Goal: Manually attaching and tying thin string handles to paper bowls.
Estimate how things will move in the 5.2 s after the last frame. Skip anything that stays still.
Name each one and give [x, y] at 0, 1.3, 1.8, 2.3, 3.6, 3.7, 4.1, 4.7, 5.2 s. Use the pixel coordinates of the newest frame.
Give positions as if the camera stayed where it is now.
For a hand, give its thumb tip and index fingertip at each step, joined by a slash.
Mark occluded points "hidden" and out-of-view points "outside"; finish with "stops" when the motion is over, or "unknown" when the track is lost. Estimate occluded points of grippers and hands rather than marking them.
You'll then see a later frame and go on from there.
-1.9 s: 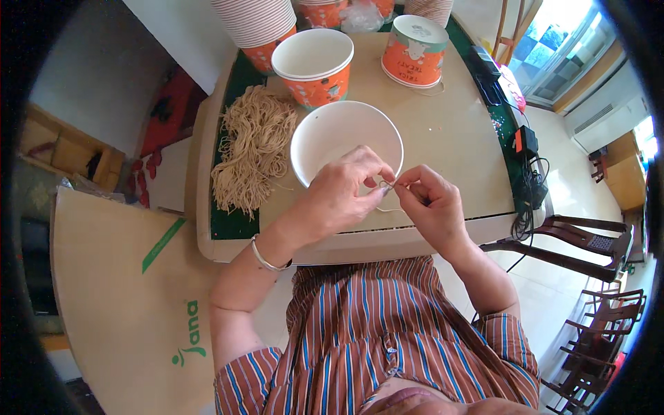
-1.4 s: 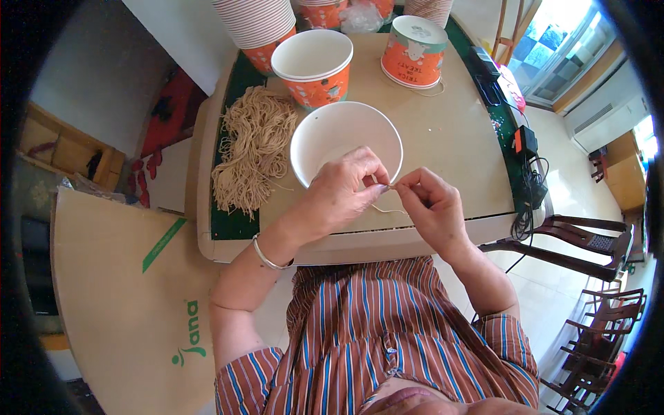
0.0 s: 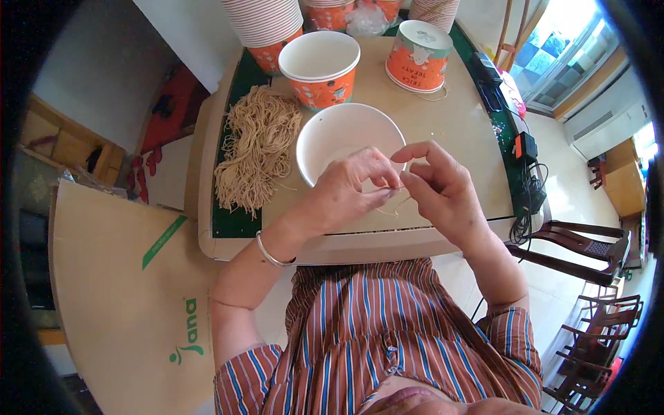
orange paper bowl with white inside: [351, 143] [350, 140] [343, 149] [352, 153] [358, 155] [368, 163] [365, 156] stops
thin beige string: [399, 191] [405, 188] [409, 183] [418, 167] [373, 193] [391, 209] [354, 208] [348, 212] [346, 205]
left hand: [394, 192]/[395, 185] [389, 189]/[391, 183] [397, 185]/[400, 178] [402, 196]/[410, 178] [328, 197]/[331, 189] [348, 214]/[352, 205] [342, 219]/[345, 208] [323, 202]/[323, 189] [333, 213]/[336, 198]
right hand: [405, 177]/[401, 165] [419, 177]/[408, 164] [426, 166]/[412, 154] [439, 137]/[424, 125] [440, 187]/[440, 175] [424, 183]/[422, 170] [358, 217]/[351, 204] [366, 223]/[367, 219] [345, 215]/[338, 203]

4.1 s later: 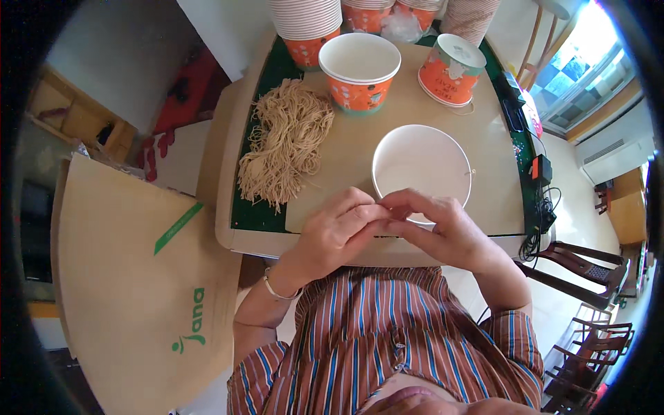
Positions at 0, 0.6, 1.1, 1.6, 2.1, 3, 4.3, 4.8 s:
thin beige string: [392, 215] [385, 217] [385, 211] [382, 192] [376, 191] [367, 193] stops
left hand: [378, 224]/[384, 214] [359, 205]/[362, 193] [370, 218]/[379, 204] [353, 195]/[355, 186] [361, 197]/[364, 190] [347, 205]/[353, 195] [356, 195]/[362, 191] [360, 196]/[365, 191]
right hand: [395, 224]/[390, 211] [401, 230]/[401, 226] [384, 221]/[376, 209] [403, 204]/[397, 205] [380, 202]/[376, 200] [381, 205]/[377, 199] [376, 213]/[378, 210] [376, 213]/[379, 210]

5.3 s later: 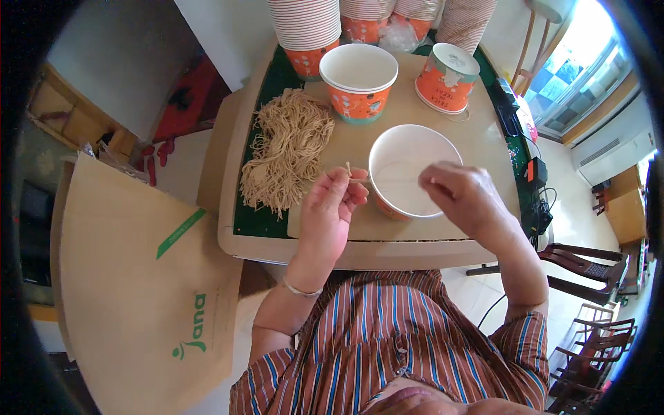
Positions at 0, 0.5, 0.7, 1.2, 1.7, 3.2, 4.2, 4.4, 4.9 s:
orange paper bowl with white inside: [414, 171] [417, 167] [422, 169] [435, 177] [438, 187] [438, 193] [429, 191] stops
thin beige string: [390, 183] [379, 185] [378, 183] [411, 196] [420, 205] [410, 225] [395, 215] [398, 207] [393, 206]
left hand: [340, 173]/[348, 171] [350, 165]/[349, 159] [356, 168]/[352, 155] [386, 187]/[382, 147] [397, 192]/[406, 149] [391, 212]/[409, 190] [374, 204]/[383, 180] [372, 208]/[376, 186] [385, 206]/[382, 190]
right hand: [428, 184]/[431, 182] [381, 195]/[385, 179] [384, 199]/[386, 182] [420, 217]/[417, 193] [431, 231]/[425, 199] [415, 246]/[406, 216] [401, 195]/[401, 193] [406, 185]/[404, 186] [391, 187]/[389, 190]

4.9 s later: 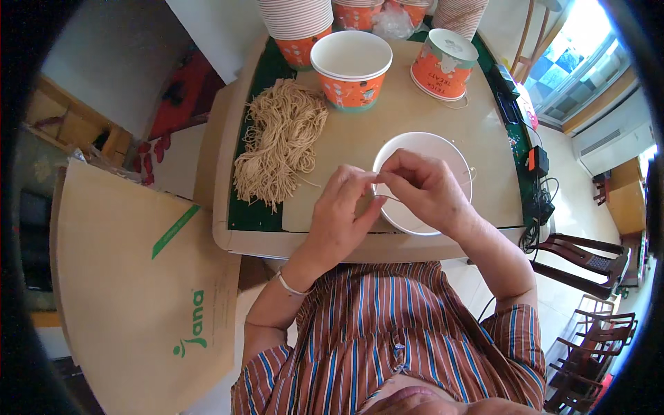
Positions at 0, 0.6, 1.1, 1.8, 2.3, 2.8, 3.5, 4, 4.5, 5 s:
thin beige string: [388, 197] [384, 187] [380, 187] [375, 181] [373, 178] [371, 185] [374, 189] [374, 187] [376, 188] [375, 182]
left hand: [379, 197]/[376, 181] [372, 192]/[372, 180] [370, 195]/[370, 169] [368, 190]/[367, 182] [369, 189]/[369, 180] [366, 191]/[365, 182] [365, 191]/[367, 182] [366, 191]/[367, 184] [373, 193]/[370, 185] [368, 186]/[368, 181]
right hand: [385, 178]/[383, 181] [383, 176]/[381, 180] [378, 172]/[379, 176] [377, 174]/[377, 174] [375, 173]/[375, 172] [378, 184]/[378, 181] [389, 197]/[388, 190] [384, 191]/[385, 185] [384, 190]/[385, 184] [387, 186]/[385, 182]

